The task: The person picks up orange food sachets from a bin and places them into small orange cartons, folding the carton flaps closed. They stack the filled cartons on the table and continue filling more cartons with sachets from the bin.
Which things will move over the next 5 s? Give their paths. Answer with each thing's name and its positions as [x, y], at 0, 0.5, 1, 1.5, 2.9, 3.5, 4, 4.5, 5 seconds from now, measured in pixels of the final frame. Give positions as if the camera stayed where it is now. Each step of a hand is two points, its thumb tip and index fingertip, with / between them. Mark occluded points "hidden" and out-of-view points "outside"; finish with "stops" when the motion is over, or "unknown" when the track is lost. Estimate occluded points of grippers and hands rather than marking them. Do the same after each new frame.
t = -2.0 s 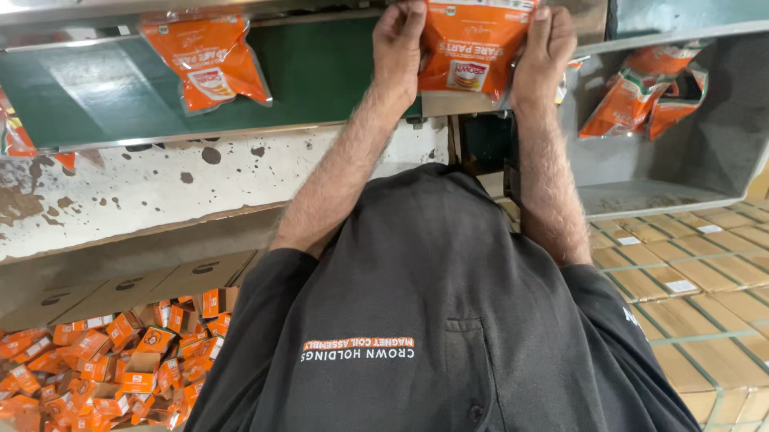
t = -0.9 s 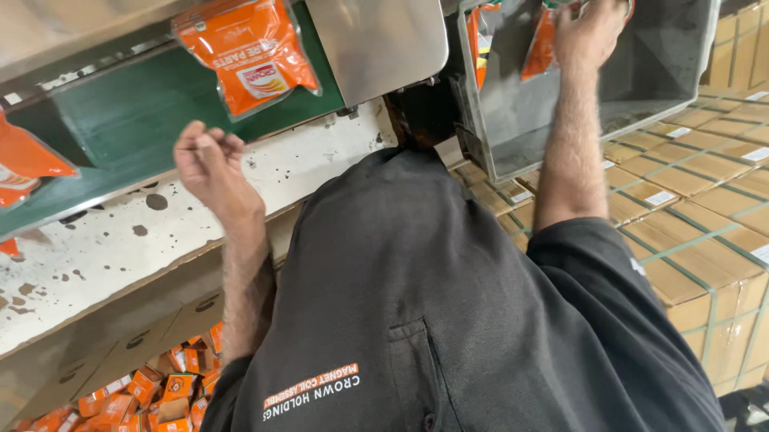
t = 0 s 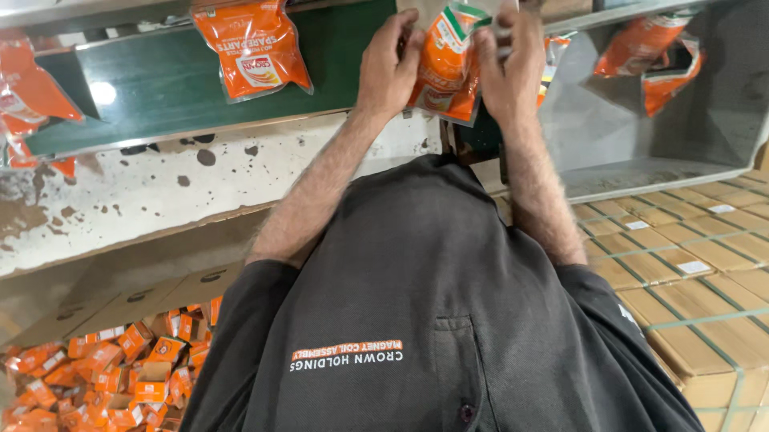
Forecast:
orange spare parts sachet: [447, 66] [451, 31] [401, 36] [150, 31] stops
orange spare parts sachet: [670, 78] [670, 78] [670, 78] hidden [447, 63] [410, 13] [383, 11] stops
orange spare parts sachet: [637, 44] [637, 44] [637, 44] [637, 44] [637, 44] [637, 44] [637, 44] [625, 49] [613, 54]
left hand: [423, 34]/[418, 17] outside/[409, 6] outside/[360, 10] [272, 107]/[269, 95] [431, 24]/[431, 24] outside/[371, 9] [298, 40]/[290, 30] [300, 111]/[302, 103] [415, 103]/[417, 87]
right hand: [483, 35]/[491, 31] outside/[511, 15] outside/[469, 12] unknown

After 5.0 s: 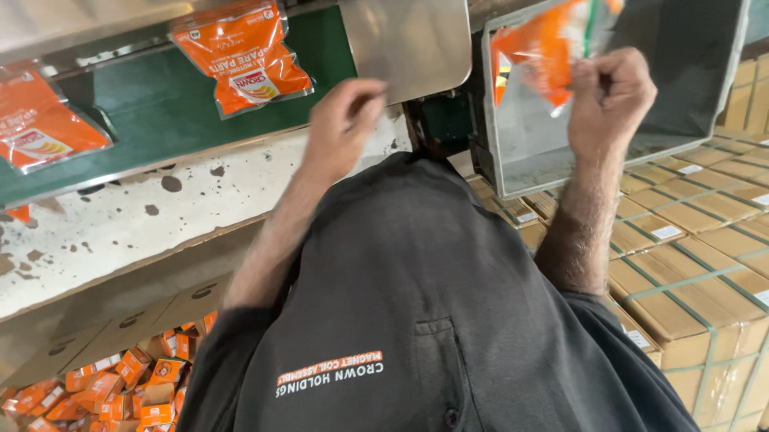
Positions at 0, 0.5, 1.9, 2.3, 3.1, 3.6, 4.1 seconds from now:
orange spare parts sachet: [555, 48] [383, 82] [319, 69] stops
orange sachet with clear back: [499, 72] [499, 72] [499, 72] [501, 64] [396, 70] [416, 52] [404, 56]
left hand: [376, 106]/[376, 90] [375, 31]/[365, 11] [246, 45]/[236, 33] [276, 129]/[279, 120] [374, 56]/[368, 37] [357, 24]/[366, 39] [351, 36]/[362, 40]
right hand: [583, 62]/[588, 79] [435, 43]/[433, 44] unknown

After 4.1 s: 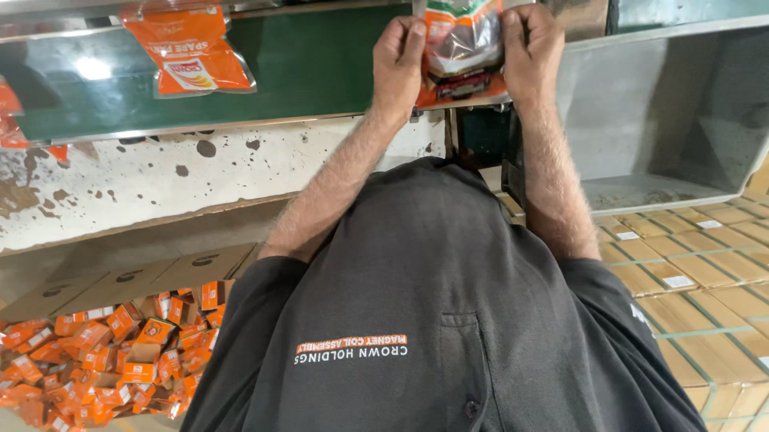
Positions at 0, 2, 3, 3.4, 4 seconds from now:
orange sachet with clear back: [463, 54] outside stops
left hand: [418, 24]/[427, 30] [312, 86]/[305, 70] [320, 233]/[323, 234] [277, 208]/[277, 204] [259, 258]/[264, 253]
right hand: [512, 12]/[506, 16] outside [401, 41]/[401, 45] [307, 134]/[301, 119] [194, 52]/[223, 22]

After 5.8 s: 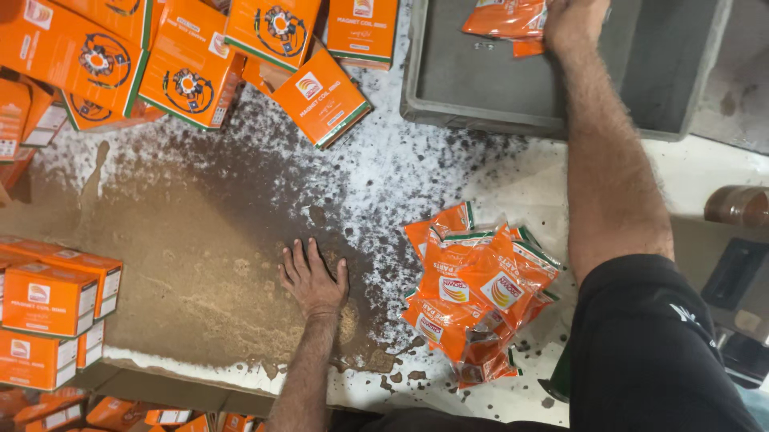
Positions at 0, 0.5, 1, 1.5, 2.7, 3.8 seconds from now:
orange spare parts sachet: [546, 76] [574, 180] outside outside outside outside
left hand: [340, 259]/[309, 239] [329, 245]/[295, 224] [309, 277]/[277, 249] outside/[462, 402] outside outside/[768, 345]

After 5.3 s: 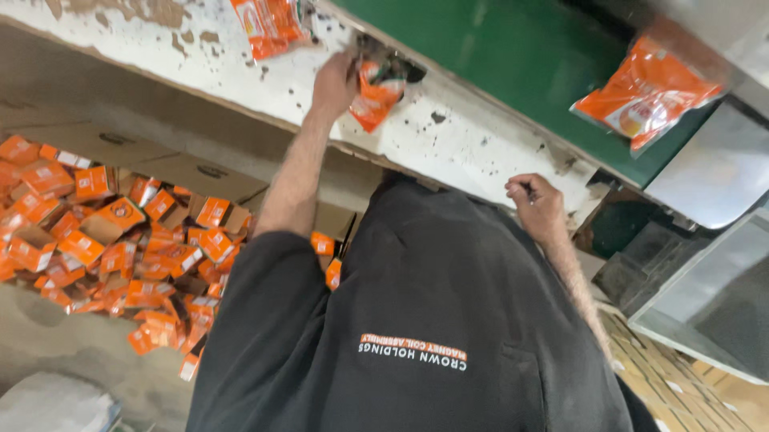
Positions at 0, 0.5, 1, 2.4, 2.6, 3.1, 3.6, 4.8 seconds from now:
orange spare parts sachet: [379, 94] [430, 143] [668, 169] [629, 122] [623, 112] [610, 104] stops
left hand: [355, 65]/[360, 51] [402, 136]/[405, 136] [657, 144]/[659, 142] [632, 57]/[622, 73] [622, 52]/[618, 62] [353, 200]/[349, 190] [274, 226]/[266, 215] outside
right hand: [514, 187]/[513, 184] [505, 188]/[505, 177] [715, 180]/[705, 172] [714, 124]/[692, 122] [712, 113]/[691, 111] [530, 189]/[526, 186] [362, 179]/[362, 171] [256, 51]/[264, 51]

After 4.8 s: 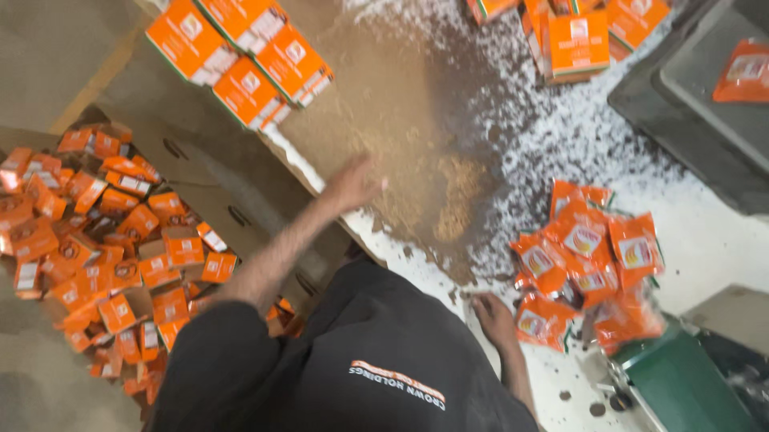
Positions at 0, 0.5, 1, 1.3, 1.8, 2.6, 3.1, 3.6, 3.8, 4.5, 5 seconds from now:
orange spare parts sachet: hidden hidden hidden hidden hidden [570, 243] [570, 243] [555, 288] [548, 309] [428, 260] [431, 259]
small orange carton: [579, 44] [579, 44] [579, 44] [579, 44] [595, 59] [480, 170] [399, 232] [408, 243] [439, 249] [434, 253] [449, 258]
small orange carton: hidden outside outside [338, 141] [338, 141] [338, 141] [338, 141] [338, 141] [338, 141] hidden hidden
small orange carton: hidden hidden hidden outside [340, 28] [340, 28] [340, 28] hidden hidden hidden hidden
small orange carton: hidden outside outside outside [417, 20] [371, 69] [371, 69] hidden hidden hidden hidden
left hand: [387, 182]/[375, 152] outside outside outside [412, 8]/outside [420, 220]/[433, 201] [397, 229]/[391, 184] [388, 258]/[390, 221] [413, 260]/[423, 233] [416, 253]/[429, 234] [422, 265]/[427, 244]
right hand: [473, 300]/[473, 295] [456, 300]/[457, 295] [463, 292]/[464, 290] [461, 290]/[464, 289] [603, 77]/[624, 57] [458, 202]/[509, 155] [467, 248]/[525, 240] unknown

